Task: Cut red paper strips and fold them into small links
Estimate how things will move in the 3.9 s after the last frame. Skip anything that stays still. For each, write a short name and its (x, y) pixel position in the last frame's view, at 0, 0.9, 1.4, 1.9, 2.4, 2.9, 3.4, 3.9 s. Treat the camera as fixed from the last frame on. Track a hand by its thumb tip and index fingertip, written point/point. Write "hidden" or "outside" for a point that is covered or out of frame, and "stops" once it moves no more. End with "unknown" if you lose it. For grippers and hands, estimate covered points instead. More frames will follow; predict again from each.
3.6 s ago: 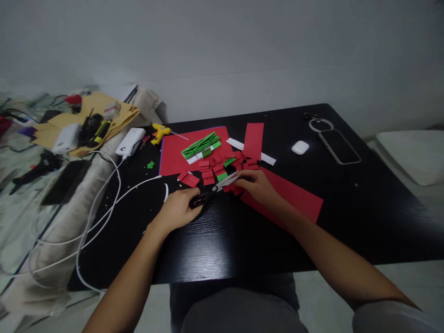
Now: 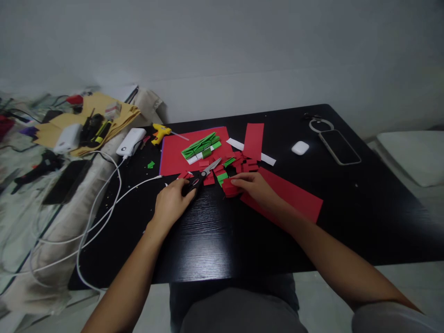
black-handled scissors: (202, 175) (202, 174) (200, 173) (201, 171) (213, 186) (215, 188) (217, 190) (218, 190)
small folded red paper strip: (229, 186) (221, 194) (218, 196) (226, 188) (244, 162) (244, 162) (237, 165) (236, 169)
left hand: (194, 189)/(189, 184) (217, 198)/(210, 191) (216, 199)/(207, 190) (212, 195)/(200, 190) (210, 203)/(201, 198) (210, 206)/(199, 205) (210, 208)/(203, 205) (214, 208)/(207, 206)
right hand: (231, 181)/(229, 182) (226, 196)/(219, 187) (223, 193)/(221, 189) (226, 188)/(227, 183) (250, 160)/(255, 156) (248, 161)/(252, 158) (241, 168)/(244, 163) (237, 173)/(241, 168)

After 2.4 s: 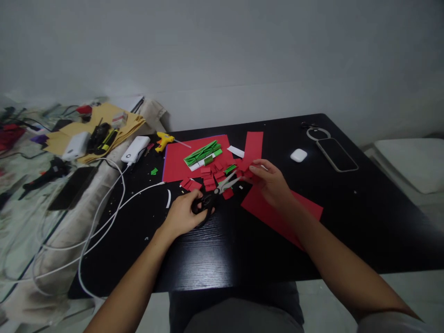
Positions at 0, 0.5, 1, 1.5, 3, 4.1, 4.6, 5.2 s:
small folded red paper strip: (245, 169) (245, 169) (238, 172) (237, 176) stops
left hand: (212, 209)/(203, 204) (212, 212)/(202, 211) (212, 214)/(205, 211) stops
right hand: (250, 168)/(255, 164) (249, 168)/(253, 165) (242, 175)/(245, 170) (238, 180)/(242, 175) stops

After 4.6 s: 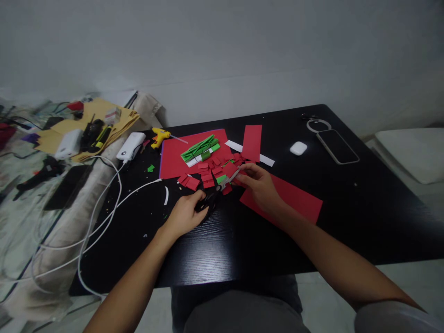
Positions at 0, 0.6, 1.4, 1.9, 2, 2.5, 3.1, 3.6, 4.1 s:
black-handled scissors: (217, 189) (217, 189) (217, 189) (204, 176) (204, 176) (200, 172) (199, 175) stops
small folded red paper strip: (233, 172) (233, 172) (233, 172) (233, 179) (232, 180) (232, 181) (231, 182) (226, 185) (219, 193)
left hand: (210, 205)/(204, 207) (210, 204)/(203, 207) (210, 204)/(202, 207) (198, 190)/(194, 187) (196, 190)/(193, 185) (193, 186)/(189, 181) (191, 188)/(187, 183) (189, 186)/(189, 185) (213, 195)/(214, 182)
right hand: (236, 176)/(239, 171) (236, 175)/(239, 171) (236, 175)/(239, 171) (233, 175)/(234, 173) (232, 177)/(231, 173) (227, 186)/(227, 172) (226, 190)/(228, 177) (224, 194)/(222, 176) (222, 203)/(215, 184)

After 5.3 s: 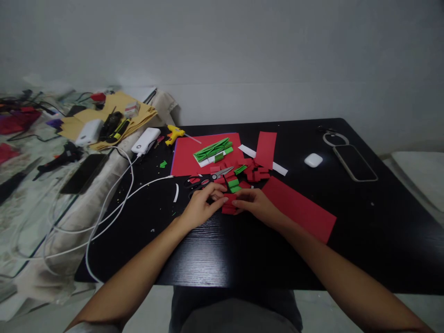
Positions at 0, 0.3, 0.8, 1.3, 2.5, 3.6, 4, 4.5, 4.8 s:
left hand: (226, 200)/(225, 191) (229, 202)/(227, 192) (226, 201)/(228, 199) (222, 198)/(233, 201) (228, 201)/(227, 202) stops

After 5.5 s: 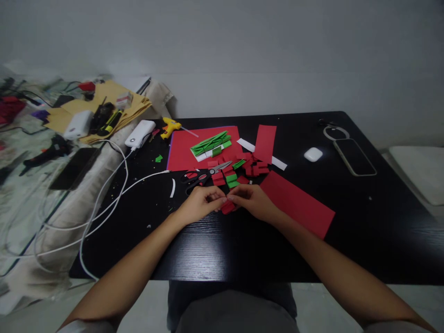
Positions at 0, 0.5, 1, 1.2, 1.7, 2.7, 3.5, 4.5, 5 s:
small folded red paper strip: (228, 204) (225, 203) (225, 204) (224, 204) (224, 198) (225, 198) (227, 201) (232, 220) (231, 215)
left hand: (227, 200)/(225, 203) (224, 195)/(223, 199) (227, 198)/(225, 199) (226, 197)/(225, 200) (224, 192)/(222, 195) (224, 193)/(223, 197) (226, 196)/(224, 200) (232, 213)/(228, 217) (230, 207)/(228, 213)
right hand: (227, 197)/(227, 199) (229, 199)/(227, 197) (229, 200)/(228, 197) (228, 199)/(228, 197) (226, 203)/(227, 195) (228, 199)/(226, 191) (229, 194)/(228, 196) (234, 215)/(233, 216) (234, 211)/(233, 210)

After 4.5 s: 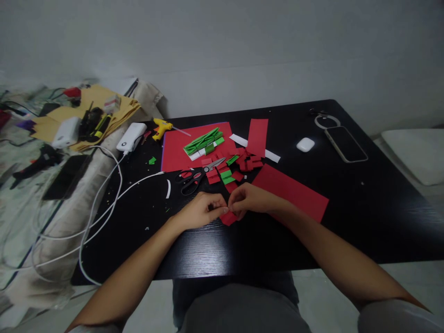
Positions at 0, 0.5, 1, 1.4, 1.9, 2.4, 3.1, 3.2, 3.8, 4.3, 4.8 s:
small folded red paper strip: (228, 216) (227, 211) (226, 210) (225, 209) (225, 208) (224, 200) (223, 193) stops
left hand: (228, 209)/(225, 213) (225, 203)/(224, 209) (223, 201)/(223, 204) (224, 200)/(224, 203) (224, 201)/(223, 204) (217, 197)/(217, 199) (220, 189)/(218, 191) (220, 189)/(218, 191) (220, 191)/(222, 188) stops
right hand: (229, 211)/(229, 211) (230, 207)/(229, 206) (228, 205)/(227, 205) (228, 205)/(227, 204) (225, 203)/(227, 203) (225, 195)/(227, 197) (225, 188)/(227, 189) (224, 188)/(226, 187) (225, 191)/(226, 182) (225, 190)/(224, 187) (230, 190)/(223, 185)

